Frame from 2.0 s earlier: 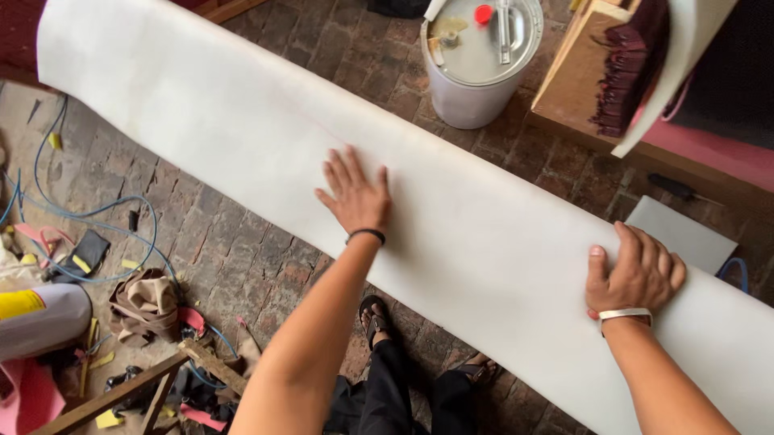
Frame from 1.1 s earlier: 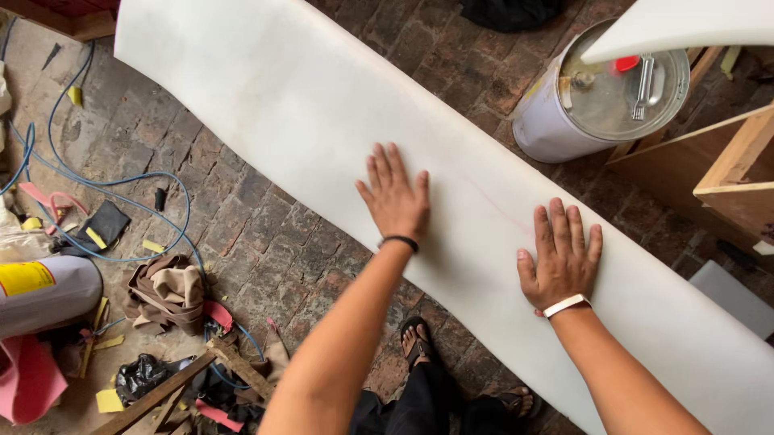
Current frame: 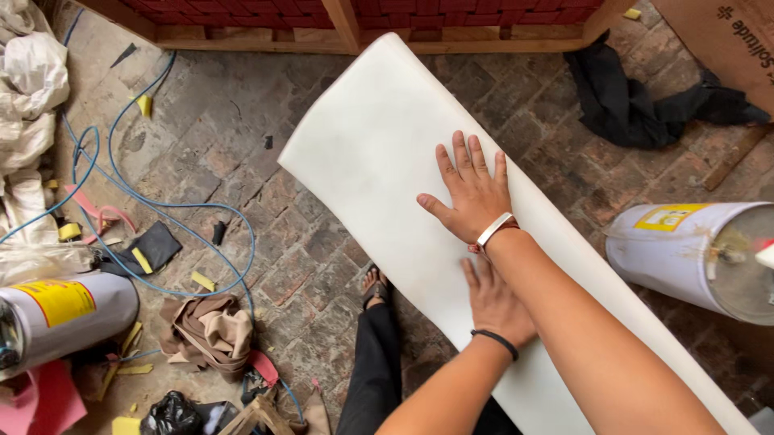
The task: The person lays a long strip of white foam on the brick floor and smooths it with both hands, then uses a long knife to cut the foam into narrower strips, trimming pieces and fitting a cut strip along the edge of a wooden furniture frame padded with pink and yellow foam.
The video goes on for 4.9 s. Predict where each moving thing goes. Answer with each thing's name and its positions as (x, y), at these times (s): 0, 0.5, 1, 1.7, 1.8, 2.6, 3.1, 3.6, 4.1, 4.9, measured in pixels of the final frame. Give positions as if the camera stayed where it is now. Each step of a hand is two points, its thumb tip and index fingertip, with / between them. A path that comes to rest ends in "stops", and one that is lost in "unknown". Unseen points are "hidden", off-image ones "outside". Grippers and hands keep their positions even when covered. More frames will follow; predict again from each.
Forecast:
left hand: (554, 295)/(515, 241) (315, 188)/(328, 185) (337, 81)/(314, 45) (414, 163)/(369, 98) (436, 185)/(397, 128) outside outside outside outside outside
right hand: (422, 200)/(444, 148) (285, 107)/(296, 56) (309, 98)/(309, 50) (485, 311)/(514, 275) (532, 381)/(576, 345) unknown

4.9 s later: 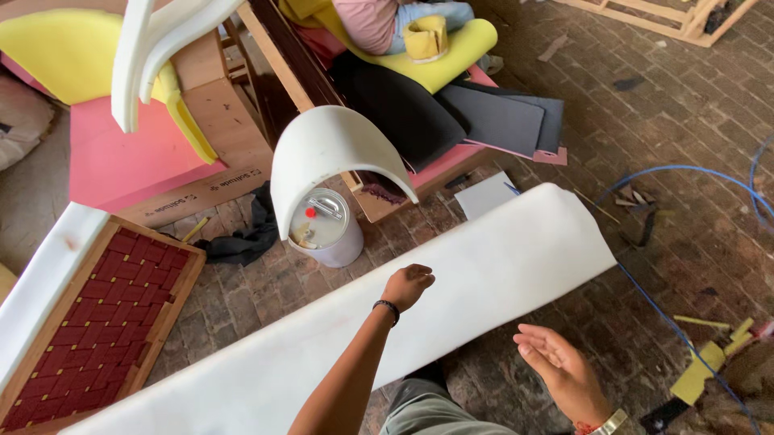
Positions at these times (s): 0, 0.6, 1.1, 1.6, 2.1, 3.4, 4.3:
curved white foam piece: (333, 145) (326, 133) (303, 115) (295, 115) (317, 148) stops
left hand: (430, 277)/(427, 270) (367, 243)/(360, 241) (354, 306)/(347, 309) (348, 305)/(340, 306) (286, 380)/(282, 376) (480, 368)/(480, 357) outside/(772, 372)
right hand: (527, 345)/(522, 329) (353, 163)/(354, 150) (315, 78)/(319, 80) (315, 120)/(316, 117) (300, 293)/(298, 291) outside outside

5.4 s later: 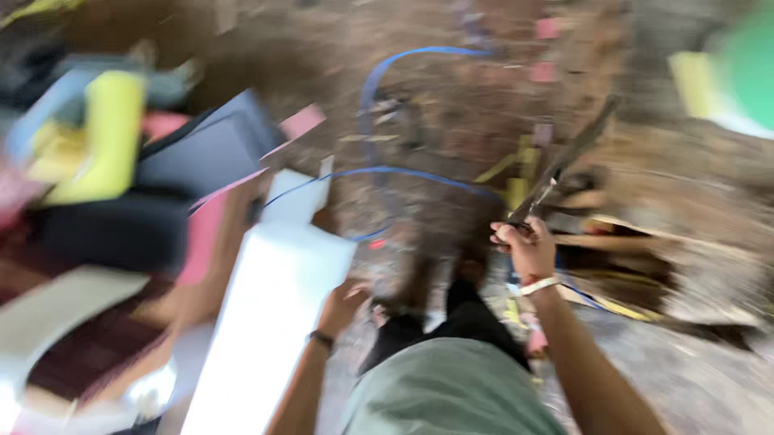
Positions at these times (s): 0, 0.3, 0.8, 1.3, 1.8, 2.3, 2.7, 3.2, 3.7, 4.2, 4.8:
long knife: (559, 167) (321, 177) (246, 202) (238, 203) (222, 205) (261, 217) (269, 219) (355, 223) (260, 153) (347, 111) (262, 219)
wide white foam offcut: hidden hidden hidden hidden hidden (273, 210) (273, 210) (273, 210) (293, 199) (356, 149) (333, 189)
left hand: (369, 288)/(368, 282) (310, 298)/(311, 293) (276, 229)/(251, 222) (264, 225)/(240, 219) (266, 225)/(240, 218) (262, 225)/(237, 218) (261, 225)/(236, 218) (260, 225)/(234, 219) (262, 226)/(236, 220) (263, 228)/(239, 223) (257, 227)/(232, 229)
right hand: (510, 230)/(512, 226) (373, 239)/(373, 233) (303, 233)/(305, 224) (296, 226)/(286, 213) (289, 225)/(276, 212) (312, 233)/(300, 222) (335, 241)/(323, 230) (388, 242)/(385, 231) (314, 194)/(317, 191) (375, 149)/(380, 145) (315, 230)/(319, 236)

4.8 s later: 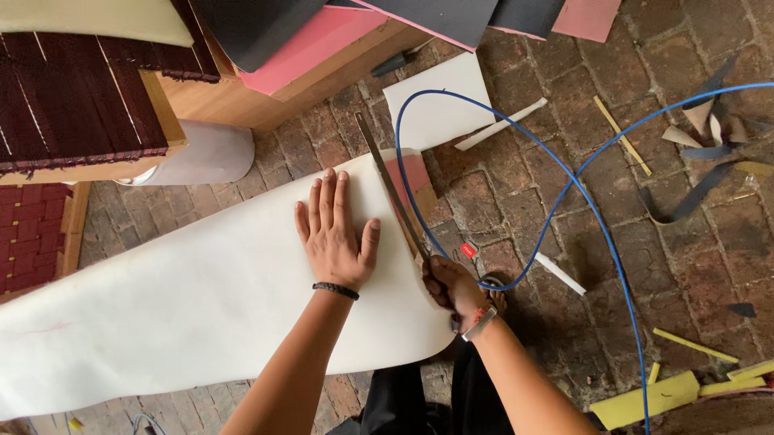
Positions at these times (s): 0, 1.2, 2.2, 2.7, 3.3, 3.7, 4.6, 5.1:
long knife: (394, 193) (398, 216) (410, 231) (406, 214) (412, 229) (412, 235) (398, 209) (504, 327)
left hand: (375, 218)/(339, 174) (380, 217)/(355, 174) (381, 215)/(361, 172) (379, 212)/(360, 169) (379, 213)/(359, 168) (377, 215)/(357, 169) (364, 206)/(351, 164) (366, 203)/(352, 161)
right hand: (439, 260)/(434, 275) (432, 275)/(424, 283) (440, 285)/(424, 288) (440, 283)/(430, 283) (434, 300)/(424, 298) (438, 298)/(428, 296) (441, 303)/(436, 307) (498, 343)/(488, 349)

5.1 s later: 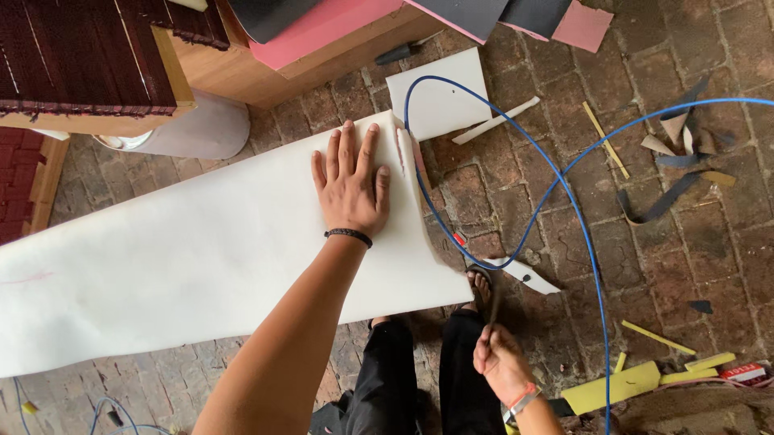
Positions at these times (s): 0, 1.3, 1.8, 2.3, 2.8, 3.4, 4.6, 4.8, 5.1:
long knife: (496, 300) (545, 165) (604, 178) (666, 177) (596, 126) (422, 45) (462, 61) (503, 76) (488, 55)
thin white foam offcut: (409, 169) (516, 230) (553, 235) (603, 234) (576, 188) (456, 173) stops
left hand: (382, 166)/(372, 125) (383, 167)/(372, 125) (384, 171)/(373, 130) (385, 182)/(373, 140) (383, 179)/(370, 139) (385, 181)/(371, 142) (384, 181)/(369, 138) (383, 177)/(368, 133) (387, 171)/(370, 125)
right hand: (490, 314)/(481, 320) (501, 245)/(504, 249) (540, 240)/(543, 247) (600, 228)/(601, 238) (542, 198)/(558, 189) (398, 131)/(396, 139) (435, 131)/(428, 149) (455, 142)/(449, 173) (427, 159)/(432, 187)

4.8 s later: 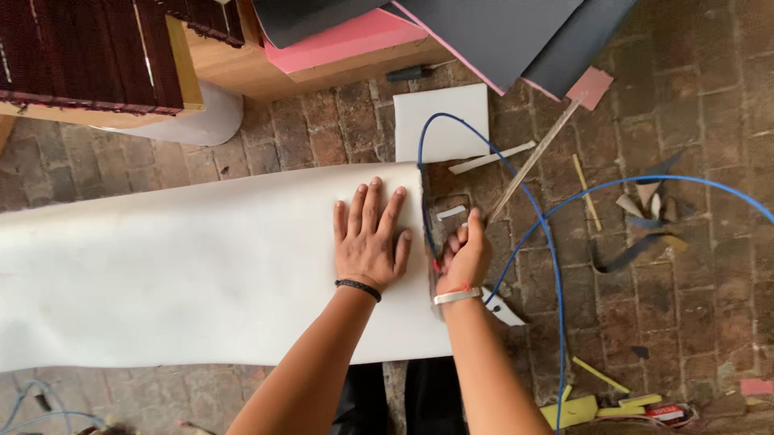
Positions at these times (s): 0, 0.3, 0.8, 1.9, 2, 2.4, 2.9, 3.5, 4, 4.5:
long white foam sheet: (206, 272) (206, 272) (206, 272) (206, 272) (206, 272) (206, 272) (206, 272) (206, 272) outside outside
long knife: (532, 160) (528, 148) (339, 152) (79, 198) (81, 203) (29, 212) outside outside outside outside
left hand: (405, 232)/(398, 188) (412, 228)/(402, 183) (304, 259)/(279, 219) (25, 274)/outside (1, 273)/outside outside outside outside outside outside
right hand: (476, 208)/(467, 236) (453, 225)/(454, 252) (338, 237)/(348, 246) (118, 238)/(129, 238) (117, 238)/(125, 236) (47, 239)/(58, 230) outside outside outside outside

